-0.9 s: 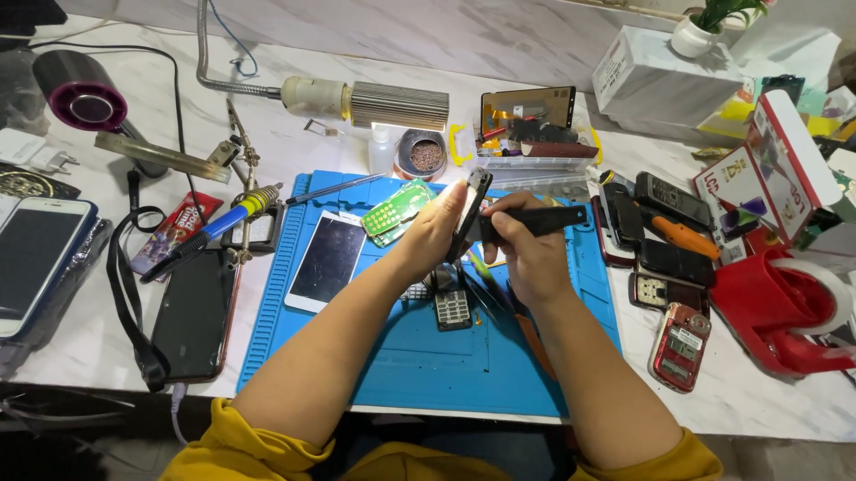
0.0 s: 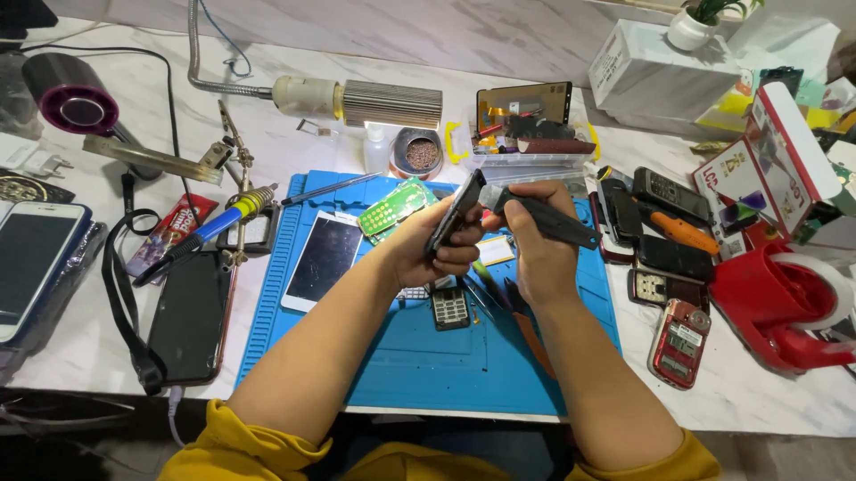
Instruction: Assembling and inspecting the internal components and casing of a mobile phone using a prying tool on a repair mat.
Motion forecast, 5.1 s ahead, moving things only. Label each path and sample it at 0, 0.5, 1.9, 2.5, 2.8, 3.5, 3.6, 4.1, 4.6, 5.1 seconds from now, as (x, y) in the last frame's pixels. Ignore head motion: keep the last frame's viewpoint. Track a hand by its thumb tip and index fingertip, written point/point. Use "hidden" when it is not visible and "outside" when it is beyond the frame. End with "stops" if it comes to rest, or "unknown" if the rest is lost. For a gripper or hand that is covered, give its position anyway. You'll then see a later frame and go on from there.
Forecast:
black phone casing: (455, 214) (460, 222) (468, 214) (456, 228) (456, 222) (455, 229) (456, 231) (457, 233) (458, 236) (467, 221)
left hand: (458, 190)/(467, 217) (468, 191)/(472, 223) (473, 208)/(456, 215) (463, 190)/(469, 226) (458, 184)/(470, 226) (460, 187)/(477, 239) (466, 192)/(476, 239) (464, 186)/(479, 238) (464, 187)/(479, 244) (464, 193)/(470, 235)
right hand: (510, 201)/(514, 194) (515, 200)/(515, 194) (506, 195)/(503, 199) (520, 193)/(521, 191) (523, 196)/(522, 194) (516, 201)/(516, 200) (516, 202)/(515, 200) (512, 205)/(514, 201) (506, 206)/(509, 203) (501, 208)/(499, 206)

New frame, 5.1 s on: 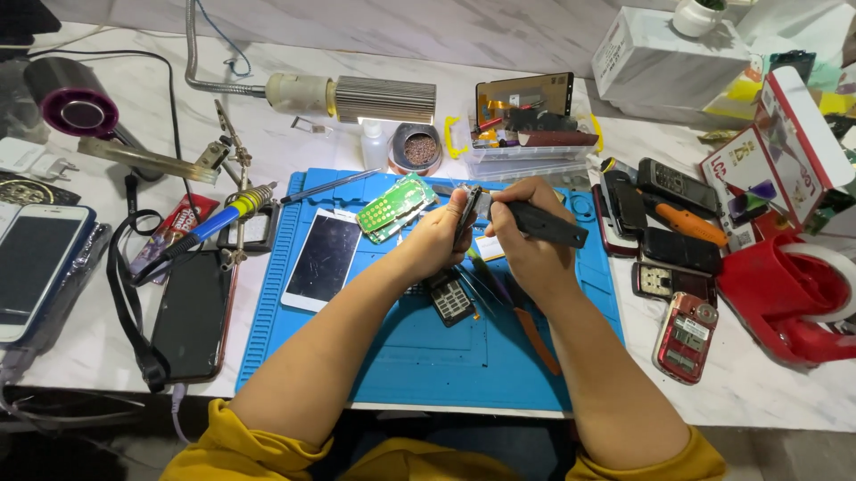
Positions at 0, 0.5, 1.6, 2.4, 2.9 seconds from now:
black-handled prying tool: (535, 220) (508, 237) (505, 244) (537, 207) (520, 216)
left hand: (463, 187)/(470, 230) (462, 193)/(458, 221) (481, 226)/(456, 190) (457, 187)/(484, 221) (449, 181)/(472, 209)

